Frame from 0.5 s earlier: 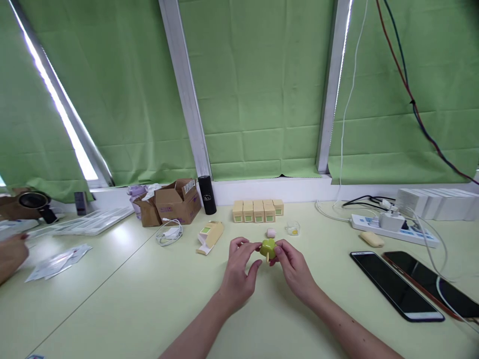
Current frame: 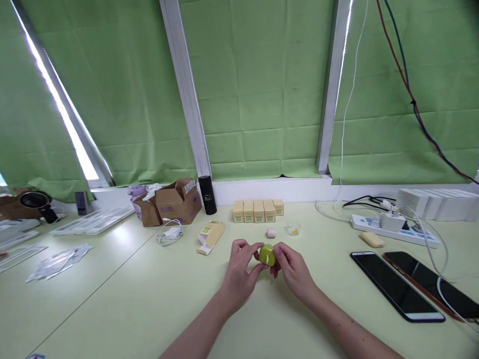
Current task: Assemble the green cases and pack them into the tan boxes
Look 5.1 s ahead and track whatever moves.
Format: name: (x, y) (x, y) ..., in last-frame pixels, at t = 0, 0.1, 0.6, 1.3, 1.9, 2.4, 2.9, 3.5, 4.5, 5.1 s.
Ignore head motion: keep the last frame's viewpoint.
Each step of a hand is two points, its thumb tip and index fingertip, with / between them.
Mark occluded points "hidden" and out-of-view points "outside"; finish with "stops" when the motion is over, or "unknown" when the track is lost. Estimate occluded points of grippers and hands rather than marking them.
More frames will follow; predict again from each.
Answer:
green plastic case: (267, 255) (267, 256) (268, 259) (266, 258) (251, 248) (249, 246) (247, 244) (248, 246) (253, 249) (257, 253)
small white cube insert: (271, 233) (271, 233) (271, 233) (271, 233) (271, 233) (268, 233) (270, 229) (265, 250) (268, 248) (265, 251)
left hand: (263, 262)/(264, 247) (264, 263)/(265, 248) (265, 268)/(268, 248) (264, 268)/(266, 251) (258, 259)/(249, 241) (256, 256)/(245, 241) (255, 254)/(244, 240) (255, 256)/(245, 240) (255, 261)/(253, 242) (257, 265)/(259, 245)
right hand: (275, 246)/(272, 262) (275, 246)/(273, 262) (274, 245)/(273, 263) (274, 246)/(276, 266) (275, 253)/(274, 251) (278, 238)/(270, 227) (273, 228)/(270, 229) (268, 252)/(267, 245) (266, 249)/(267, 244) (262, 252)/(264, 251)

